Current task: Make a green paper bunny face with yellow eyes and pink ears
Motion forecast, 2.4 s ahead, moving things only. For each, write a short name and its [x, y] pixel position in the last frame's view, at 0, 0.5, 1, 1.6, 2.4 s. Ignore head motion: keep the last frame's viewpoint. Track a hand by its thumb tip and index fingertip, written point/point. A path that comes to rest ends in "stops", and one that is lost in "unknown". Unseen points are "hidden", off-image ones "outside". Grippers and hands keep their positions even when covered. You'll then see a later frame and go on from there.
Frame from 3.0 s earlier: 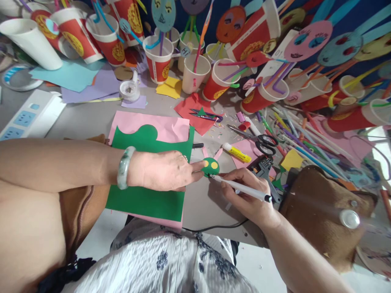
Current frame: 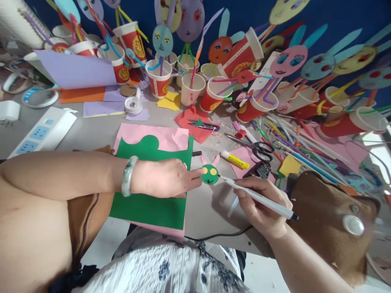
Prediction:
white marker pen with black tip: [259, 198] [257, 196] [245, 194] stops
right hand: [238, 187]/[238, 184] [233, 184]/[235, 184] [225, 188]/[226, 188] stops

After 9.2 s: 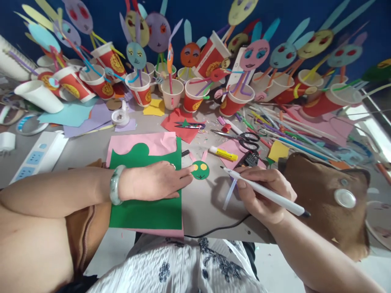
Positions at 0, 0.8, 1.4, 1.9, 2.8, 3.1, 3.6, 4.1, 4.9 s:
white marker pen with black tip: [265, 191] [267, 191] [263, 188] [249, 182] [231, 179] [229, 179] stops
left hand: [176, 193]/[186, 182] [184, 185]/[183, 178] [183, 186]/[183, 179] [184, 185]/[184, 181] [181, 180]/[185, 178] [181, 182]/[180, 181] [182, 184]/[187, 179] [182, 184]/[185, 179] [182, 189]/[185, 179]
right hand: [236, 181]/[242, 178] [238, 178]/[244, 175] [236, 176]/[241, 175] [227, 173]/[230, 171] [214, 175]/[214, 173] [213, 175]/[214, 174] stops

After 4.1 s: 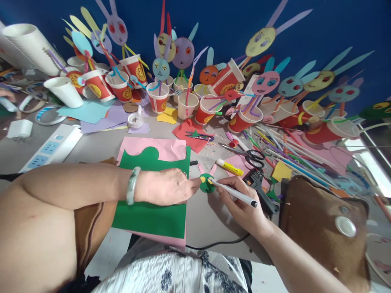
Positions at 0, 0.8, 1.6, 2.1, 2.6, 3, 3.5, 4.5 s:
white marker pen with black tip: [233, 192] [233, 193] [233, 201] [227, 204] [224, 204] stops
right hand: [219, 188]/[219, 186] [218, 189]/[218, 187] [219, 195]/[221, 192] [215, 200]/[213, 194] [213, 199]/[212, 196] stops

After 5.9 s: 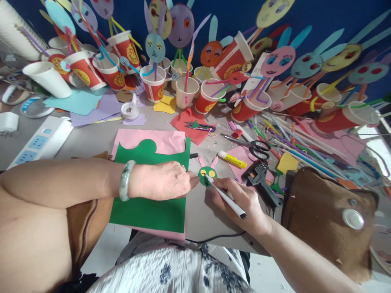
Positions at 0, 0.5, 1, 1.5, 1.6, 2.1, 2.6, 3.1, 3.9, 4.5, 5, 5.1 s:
white marker pen with black tip: [226, 197] [230, 199] [236, 199] [233, 199] [233, 198] [232, 198] [234, 198] [236, 199] [252, 212] [229, 224] [242, 219] [247, 213]
left hand: [185, 184]/[187, 183] [186, 184]/[190, 183] [187, 186]/[191, 182] [186, 186]/[189, 183] [186, 185]/[190, 182] [184, 184]/[187, 183] [184, 184]/[189, 183] [184, 184]/[193, 181] [184, 192]/[193, 181] [198, 198]/[191, 183] [197, 200]/[189, 184] [194, 202]/[189, 183]
right hand: [216, 191]/[215, 189] [218, 192]/[218, 189] [221, 190]/[224, 190] [220, 191]/[222, 191] [220, 191]/[222, 190] [220, 190]/[221, 190] [221, 189]/[226, 193] [222, 191]/[226, 195] [232, 197]/[235, 198] [211, 221]/[202, 228] [225, 213]/[210, 205] [231, 204]/[223, 184]

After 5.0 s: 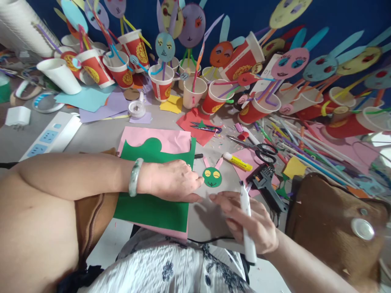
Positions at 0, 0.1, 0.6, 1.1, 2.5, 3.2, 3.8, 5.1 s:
white marker pen with black tip: [247, 222] [253, 216] [237, 196] [234, 195] [232, 194] [246, 194] [244, 193] [259, 201]
left hand: [201, 200]/[193, 184] [198, 202]/[193, 183] [198, 204]/[188, 184] [197, 203]/[185, 185] [196, 203]/[187, 185] [196, 202]/[193, 181] [197, 201]/[195, 180] [195, 202]/[193, 183]
right hand: [229, 215]/[215, 206] [236, 207]/[229, 185] [220, 186]/[222, 185] [218, 185]/[220, 185] [218, 186]/[219, 185] [229, 183]/[231, 186] [226, 183]/[230, 186] [235, 185]/[239, 185]

